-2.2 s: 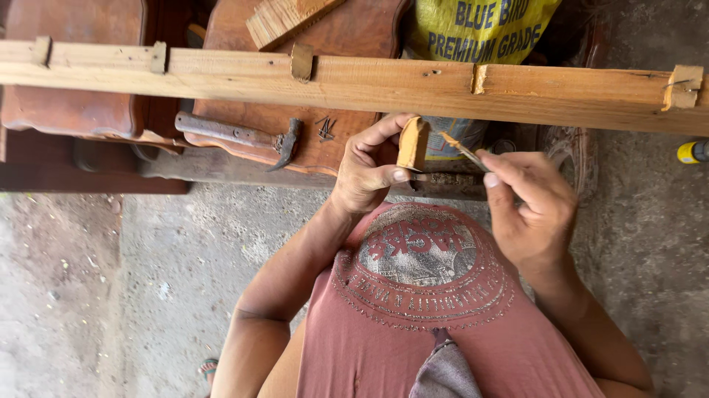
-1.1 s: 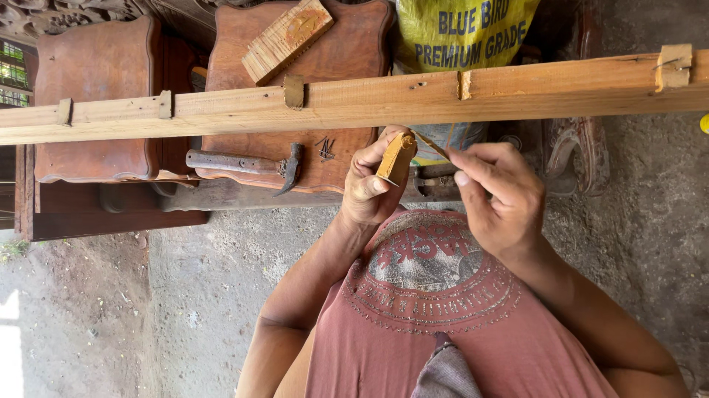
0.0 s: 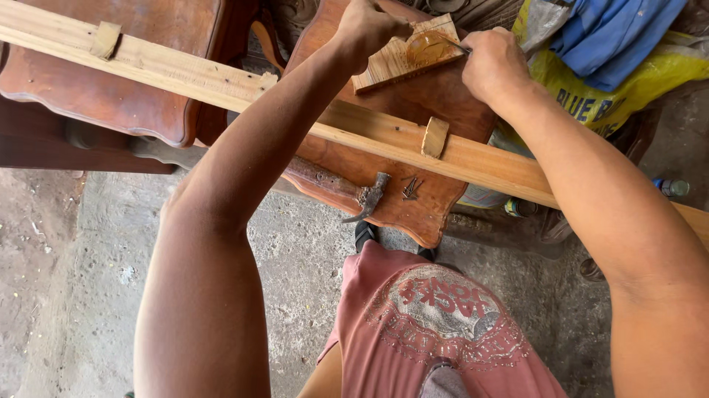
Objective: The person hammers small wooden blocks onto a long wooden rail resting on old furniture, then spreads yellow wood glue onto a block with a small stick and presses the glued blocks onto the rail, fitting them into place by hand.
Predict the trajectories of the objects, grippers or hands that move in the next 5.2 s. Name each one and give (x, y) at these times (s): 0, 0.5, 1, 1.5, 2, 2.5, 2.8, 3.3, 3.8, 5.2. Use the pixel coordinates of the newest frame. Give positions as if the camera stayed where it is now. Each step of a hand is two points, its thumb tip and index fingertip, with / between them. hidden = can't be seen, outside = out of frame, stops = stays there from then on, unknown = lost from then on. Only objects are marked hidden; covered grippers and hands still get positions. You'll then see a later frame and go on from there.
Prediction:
small wooden block: hidden hidden hidden (542, 198) (549, 233) (544, 241) (541, 245) (542, 240) (538, 230) (475, 216)
flat metal glue spreader: (452, 43) (440, 56) (509, 134) (628, 267) (623, 278) (657, 293) (650, 296) (620, 300) (599, 309) hidden
left hand: (414, 27)/(401, 23) (414, 27)/(398, 28) (353, 18)/outside (524, 227)/(542, 174) (526, 260)/(558, 203) (518, 265)/(554, 213) (520, 269)/(552, 214) (522, 267)/(553, 210) (520, 259)/(546, 202) (471, 245)/(469, 188)
right hand: (475, 57)/(460, 44) (456, 65)/(439, 57) (658, 166)/(651, 152) (605, 273)/(614, 261) (581, 270)/(603, 259) (627, 289)/(646, 281) (611, 292)/(631, 282) (584, 297)/(603, 290) (567, 307)/(585, 302) (636, 261)/(640, 245)

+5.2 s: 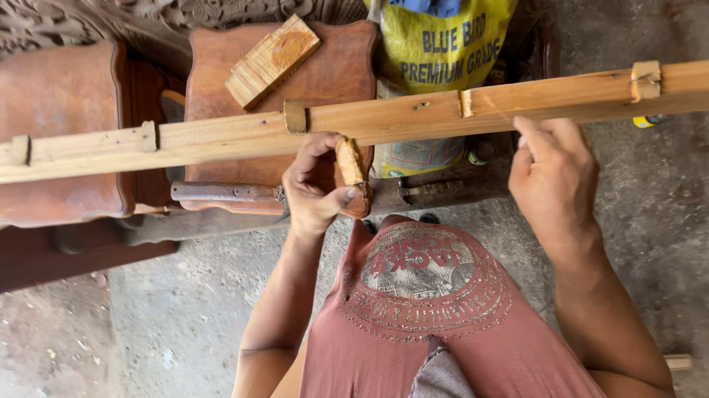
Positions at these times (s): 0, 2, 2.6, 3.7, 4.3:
small wooden block: (350, 163) (261, 172) (466, 102) (455, 103) (467, 99)
left hand: (355, 190)/(337, 141) (287, 193)/(249, 154) (462, 120)/(466, 79) (448, 124)/(454, 89) (435, 129)/(424, 91)

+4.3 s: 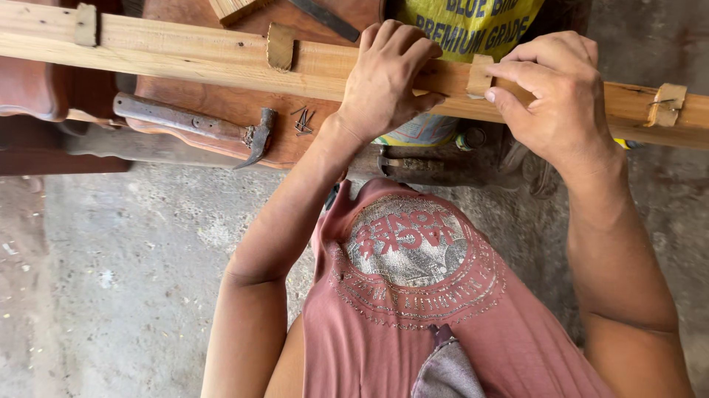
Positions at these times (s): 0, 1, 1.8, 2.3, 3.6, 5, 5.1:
claw hammer with wrapped wooden handle: (411, 165) (411, 165) (411, 165) (411, 165) (411, 165) (413, 177) (425, 180)
left hand: (435, 101)/(435, 53) (440, 95)/(443, 32) (458, 105)/(446, 40) (492, 136)/(485, 150) (451, 201)/(467, 206) (292, 173)/(287, 169) (281, 151)/(276, 147)
right hand: (498, 93)/(498, 76) (500, 107)/(486, 92) outside (704, 190)/(707, 30) (464, 213)/(473, 168) (417, 190)/(423, 169) (425, 199)/(436, 176)

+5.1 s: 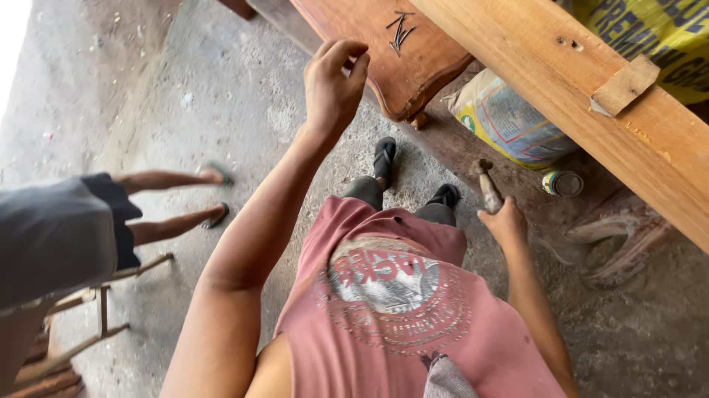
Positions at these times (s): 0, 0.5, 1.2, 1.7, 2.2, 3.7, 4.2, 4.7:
flat metal glue spreader: outside outside outside hidden hidden outside outside (666, 206)
claw hammer with wrapped wooden handle: (490, 190) (501, 249) (642, 252) (501, 197) (480, 170) hidden hidden (483, 166)
left hand: (366, 55)/(365, 48) (409, 23)/(412, 14) (442, 19)/outside (400, 91)/(414, 88) (345, 155)/(350, 153) outside (408, 29)/outside (511, 63)/(536, 13)
right hand: (475, 207)/(503, 194) (479, 275)/(514, 268) (555, 270)/(629, 272) (496, 217)/(524, 199) (486, 171)/(489, 154) outside (608, 58)/(614, 24) (623, 245)/(666, 237)

